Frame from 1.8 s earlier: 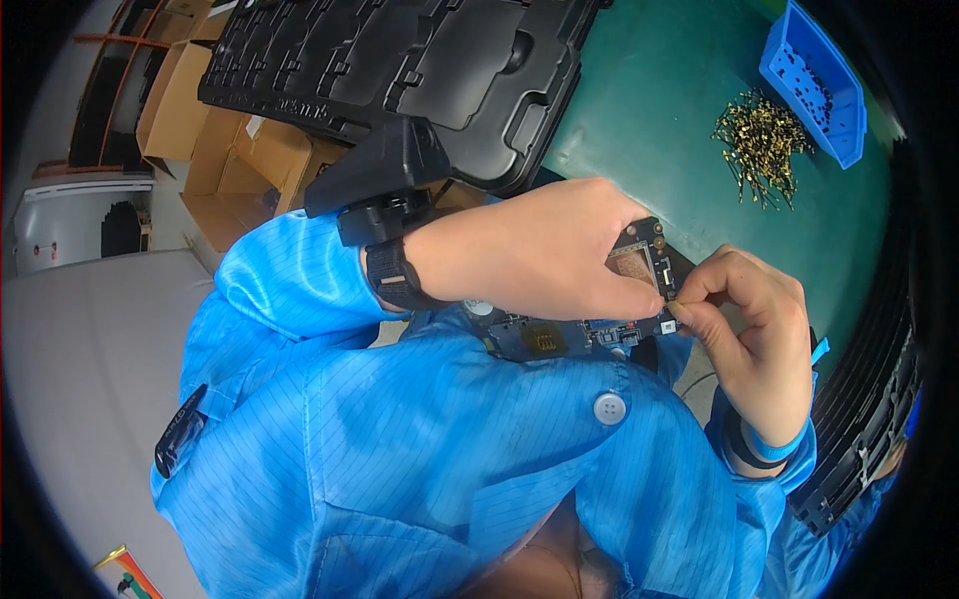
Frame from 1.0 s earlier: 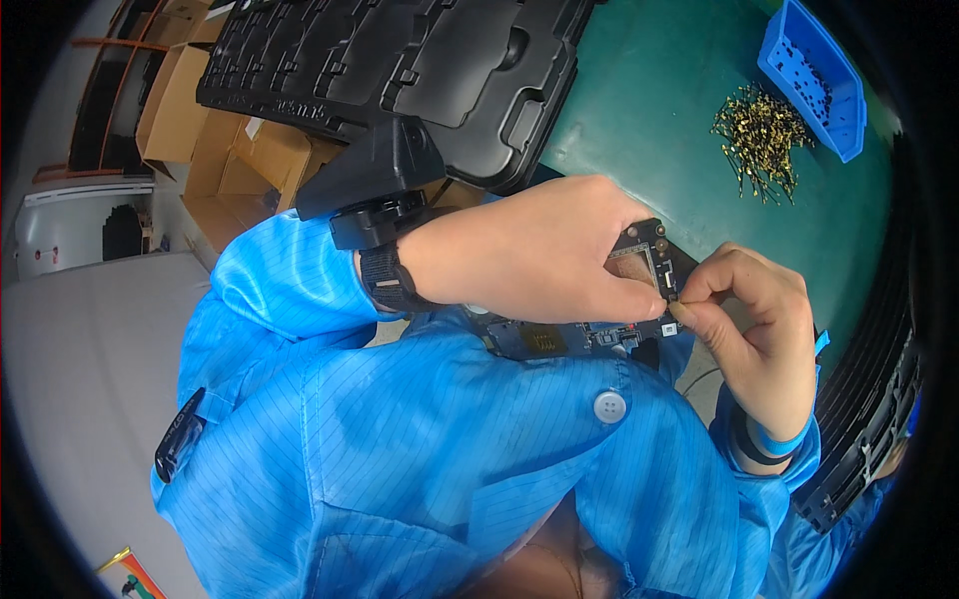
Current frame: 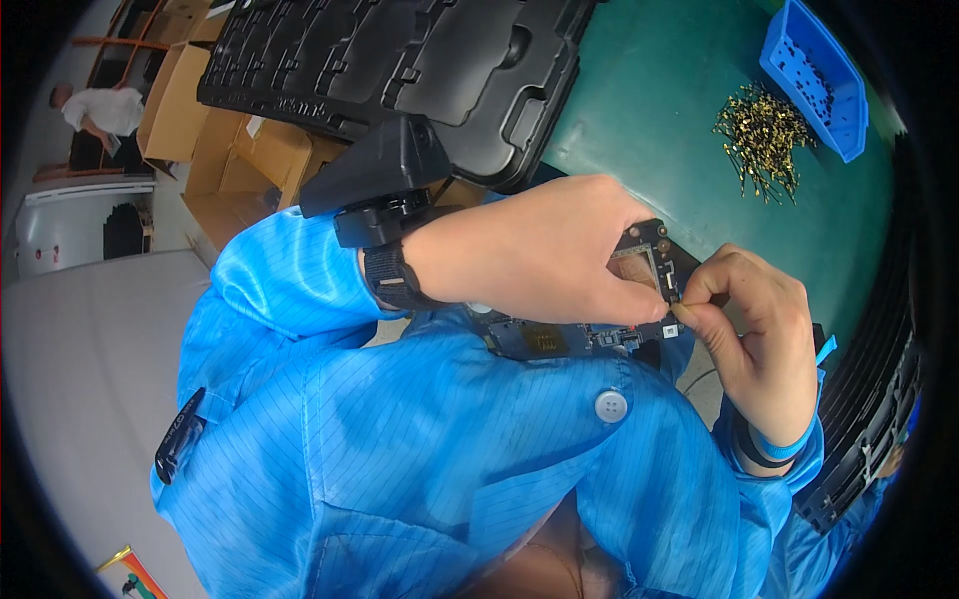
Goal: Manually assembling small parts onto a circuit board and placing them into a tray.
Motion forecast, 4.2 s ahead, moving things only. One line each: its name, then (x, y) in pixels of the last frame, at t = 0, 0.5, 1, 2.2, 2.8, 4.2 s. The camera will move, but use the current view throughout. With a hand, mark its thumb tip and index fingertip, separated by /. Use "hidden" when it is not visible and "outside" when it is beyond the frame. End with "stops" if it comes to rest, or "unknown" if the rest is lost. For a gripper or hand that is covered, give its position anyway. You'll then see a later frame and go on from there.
black circuit board: (599, 317) (658, 293) (664, 328) (655, 333) (649, 331) (652, 274)
left hand: (649, 317)/(643, 289) (643, 336)/(642, 302) (655, 355)/(650, 327) (644, 356)/(639, 333) (640, 353)/(634, 330) (685, 231)/(699, 181)
right hand: (689, 310)/(700, 305) (677, 348)/(682, 319) (677, 368)/(695, 344) (668, 372)/(684, 348) (665, 366)/(677, 341) (706, 263)/(711, 244)

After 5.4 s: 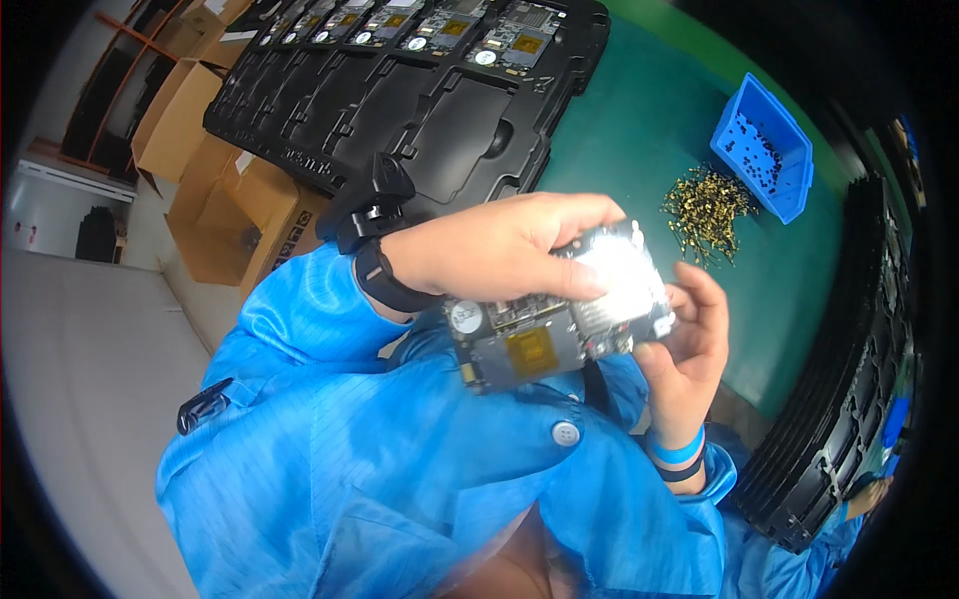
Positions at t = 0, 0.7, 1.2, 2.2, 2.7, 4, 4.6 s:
black circuit board: (562, 311) (551, 336) (594, 295) (609, 333) (618, 346) (617, 331) (615, 333)
left hand: (608, 294)/(631, 249) (596, 332)/(624, 290) (614, 293)/(623, 239) (632, 352)/(659, 318) (637, 370)/(662, 338) (634, 356)/(655, 319) (631, 362)/(652, 326)
right hand: (626, 344)/(671, 270) (611, 380)/(646, 337) (652, 352)/(689, 278) (641, 349)/(675, 330) (641, 357)/(666, 349) (642, 349)/(667, 330) (637, 350)/(663, 342)

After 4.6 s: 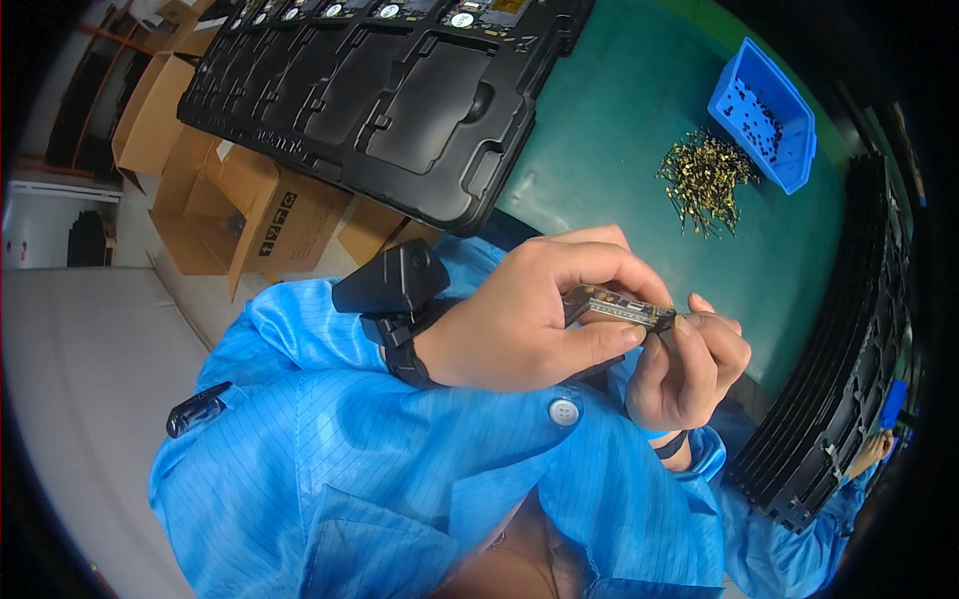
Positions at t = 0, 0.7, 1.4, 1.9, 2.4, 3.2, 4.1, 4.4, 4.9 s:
left hand: (632, 345)/(655, 304) (631, 357)/(657, 318) (629, 366)/(654, 325) (630, 367)/(654, 326) (639, 340)/(652, 296) (635, 336)/(651, 293) (631, 318)/(637, 273) (636, 329)/(648, 279) (637, 334)/(655, 289)
right hand: (637, 328)/(667, 322) (630, 345)/(659, 340) (623, 345)/(652, 345) (627, 346)/(651, 345) (623, 344)/(664, 328) (611, 340)/(630, 332) (637, 309)/(681, 270) (645, 303)/(684, 293) (636, 309)/(666, 304)

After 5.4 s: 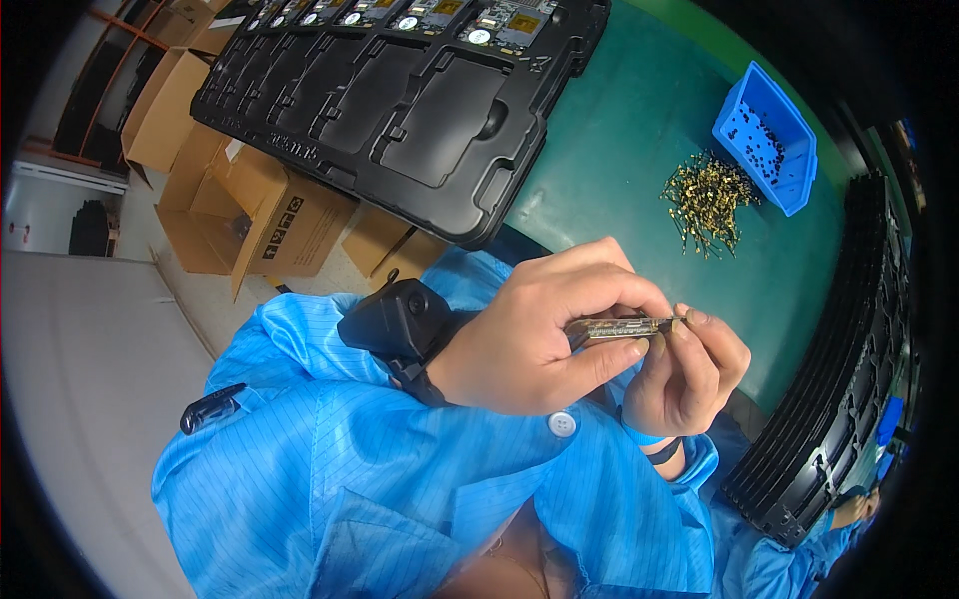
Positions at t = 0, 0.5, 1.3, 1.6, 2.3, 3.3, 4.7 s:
black circuit board: (614, 329) (612, 346) (610, 348) (611, 349) (605, 350) (636, 324) (655, 319)
left hand: (638, 352)/(655, 313) (634, 366)/(657, 330) (633, 376)/(655, 337) (631, 376)/(655, 339) (620, 381)/(641, 353) (630, 330)/(653, 311) (605, 335)/(647, 330)
right hand: (638, 327)/(667, 325) (637, 340)/(665, 344) (629, 362)/(663, 350) (627, 362)/(660, 352) (615, 355)/(645, 352) (671, 331)/(668, 303) (664, 341)/(660, 315)

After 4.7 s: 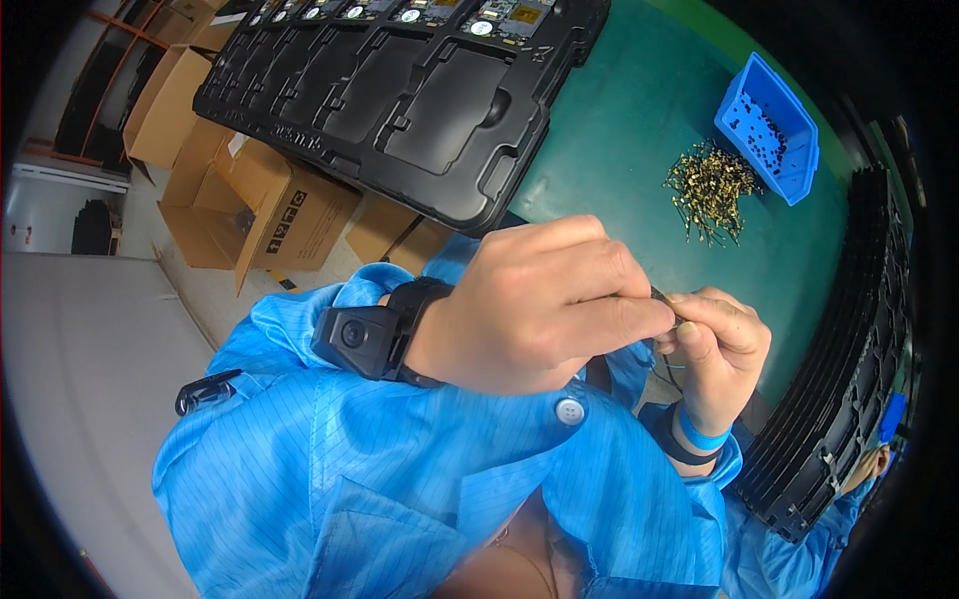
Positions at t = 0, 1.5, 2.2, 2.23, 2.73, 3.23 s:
black circuit board: (659, 302) (612, 312) (624, 313) (620, 311) (575, 46) outside
left hand: (610, 319)/(652, 313) (635, 341)/(659, 300) (601, 371)/(636, 282) (591, 376)/(629, 296) (603, 53)/(602, 31) outside
right hand: (669, 326)/(664, 299) (651, 328)/(674, 293) (698, 291)/(723, 265) (696, 291)/(720, 264) (649, 280)/(694, 241) (631, 250)/(661, 226)

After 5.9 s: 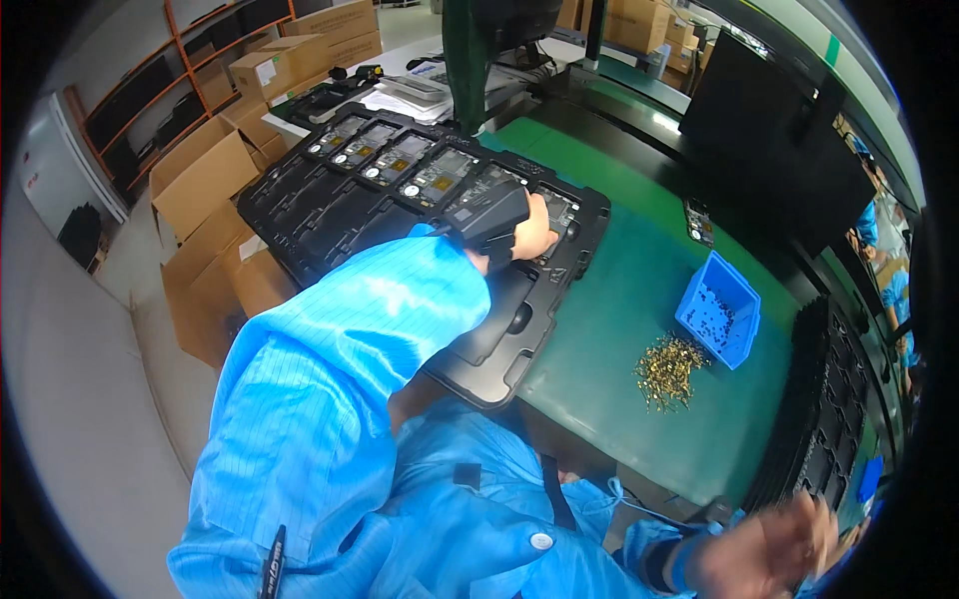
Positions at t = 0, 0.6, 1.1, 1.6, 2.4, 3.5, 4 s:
left hand: (548, 236)/(522, 211) (539, 221)/(525, 169) unknown

